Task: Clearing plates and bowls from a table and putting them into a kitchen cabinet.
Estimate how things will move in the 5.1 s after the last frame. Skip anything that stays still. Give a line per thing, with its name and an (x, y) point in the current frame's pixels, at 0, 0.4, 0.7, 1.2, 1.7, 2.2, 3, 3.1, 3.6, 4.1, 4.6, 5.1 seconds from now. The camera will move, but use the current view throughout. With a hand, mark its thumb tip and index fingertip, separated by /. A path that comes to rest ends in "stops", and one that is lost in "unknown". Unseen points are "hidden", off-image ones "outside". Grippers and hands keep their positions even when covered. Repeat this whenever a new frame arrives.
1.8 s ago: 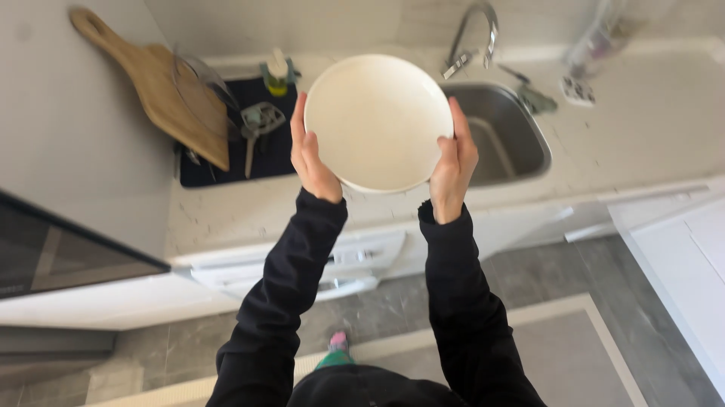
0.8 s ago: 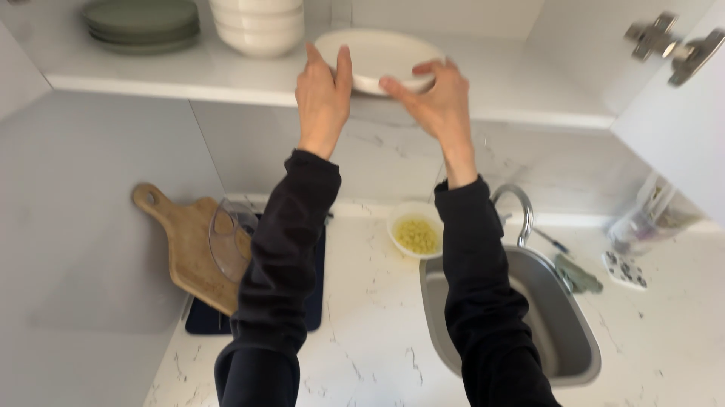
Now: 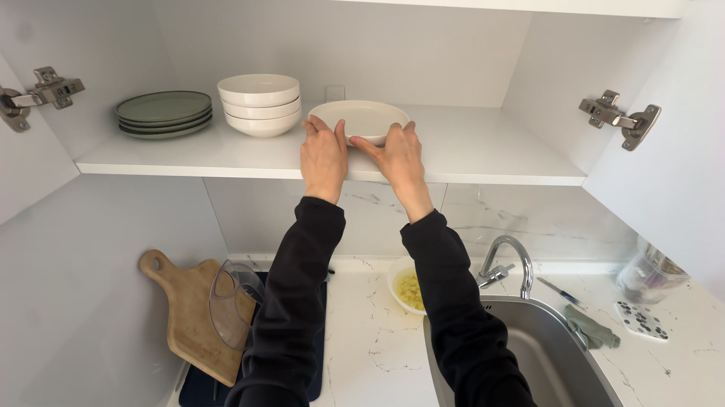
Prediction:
shallow white bowl: (359, 120) (358, 119) (380, 163) stops
left hand: (339, 120)/(311, 119) (348, 123)/(311, 117) (358, 181)/(348, 157) outside unknown
right hand: (348, 141)/(389, 143) (350, 139)/(397, 125) (362, 181)/(391, 159) outside unknown

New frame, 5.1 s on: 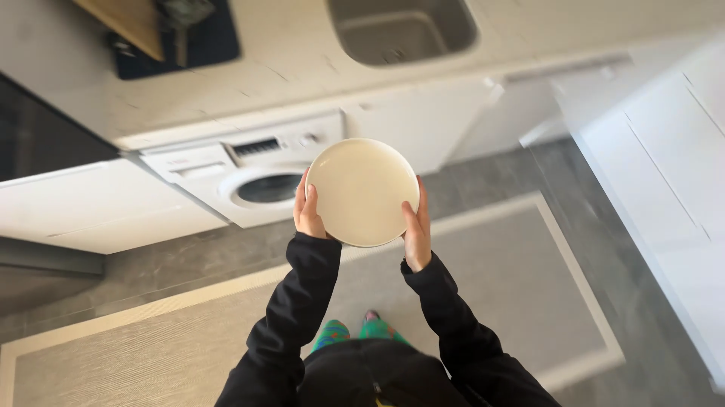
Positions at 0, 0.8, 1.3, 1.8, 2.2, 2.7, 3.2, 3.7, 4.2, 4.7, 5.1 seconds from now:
shallow white bowl: (362, 192) outside outside outside outside outside hidden hidden hidden hidden hidden
left hand: (308, 186)/(305, 171) outside outside outside outside outside (301, 8)/outside (413, 220)/(437, 199) outside outside outside
right hand: (407, 203)/(418, 180) outside outside outside outside outside outside (414, 230)/(439, 218) outside outside outside

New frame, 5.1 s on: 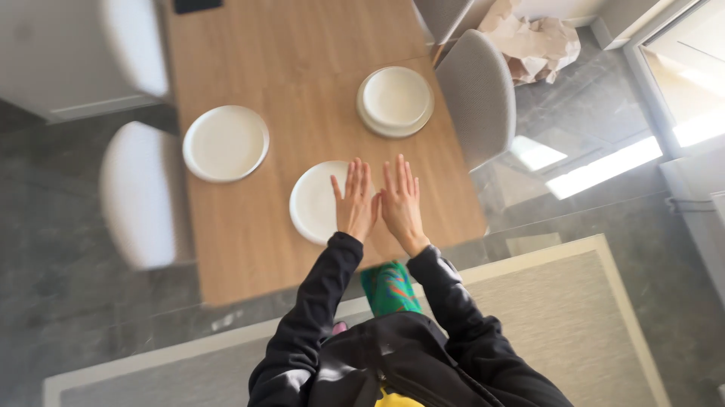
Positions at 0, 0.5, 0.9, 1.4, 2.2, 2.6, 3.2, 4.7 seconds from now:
shallow white bowl: (397, 96) (397, 96) (396, 113) (349, 125) outside outside outside hidden
left hand: (380, 194)/(367, 164) (391, 149)/(380, 124) (365, 152)/(359, 130) (312, 160)/(308, 149) outside outside outside unknown
right hand: (383, 193)/(386, 164) (405, 135)/(401, 111) (424, 127)/(422, 106) (388, 114)/(378, 104) outside outside outside unknown

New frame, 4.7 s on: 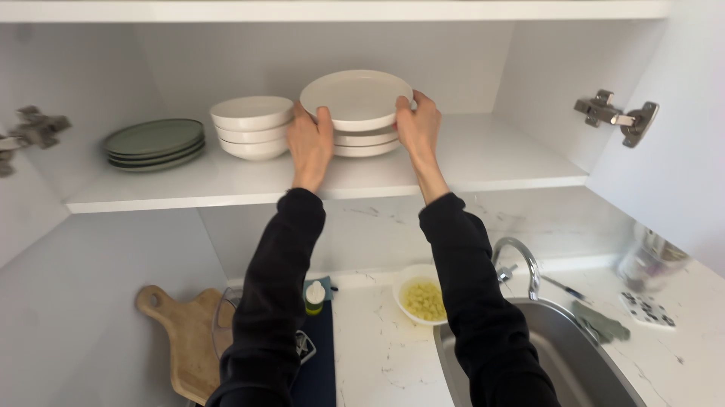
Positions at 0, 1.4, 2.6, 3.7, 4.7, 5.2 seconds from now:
shallow white bowl: (357, 98) (352, 123) stops
left hand: (324, 110)/(314, 108) (363, 175)/(347, 145) unknown
right hand: (405, 102)/(406, 95) (368, 176)/(381, 144) unknown

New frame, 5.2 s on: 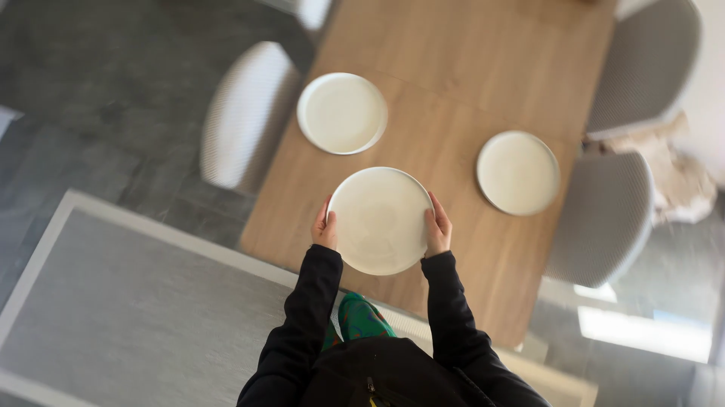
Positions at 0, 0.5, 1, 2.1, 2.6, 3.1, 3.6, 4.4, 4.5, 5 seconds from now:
flat white plate: (381, 220) (254, 285) outside outside hidden hidden hidden hidden hidden hidden
left hand: (332, 213)/(328, 198) (208, 310)/(197, 299) outside outside unknown
right hand: (430, 210)/(432, 195) (295, 233)/(284, 216) outside outside unknown

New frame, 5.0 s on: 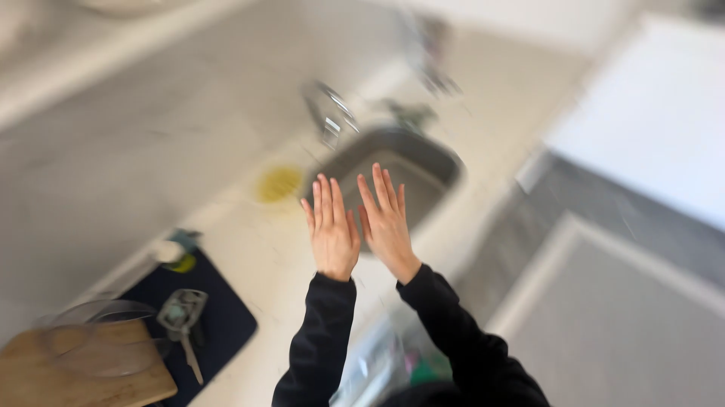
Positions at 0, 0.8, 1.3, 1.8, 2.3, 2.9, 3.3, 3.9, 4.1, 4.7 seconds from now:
left hand: (350, 213)/(335, 182) outside unknown
right hand: (362, 207)/(358, 177) outside unknown

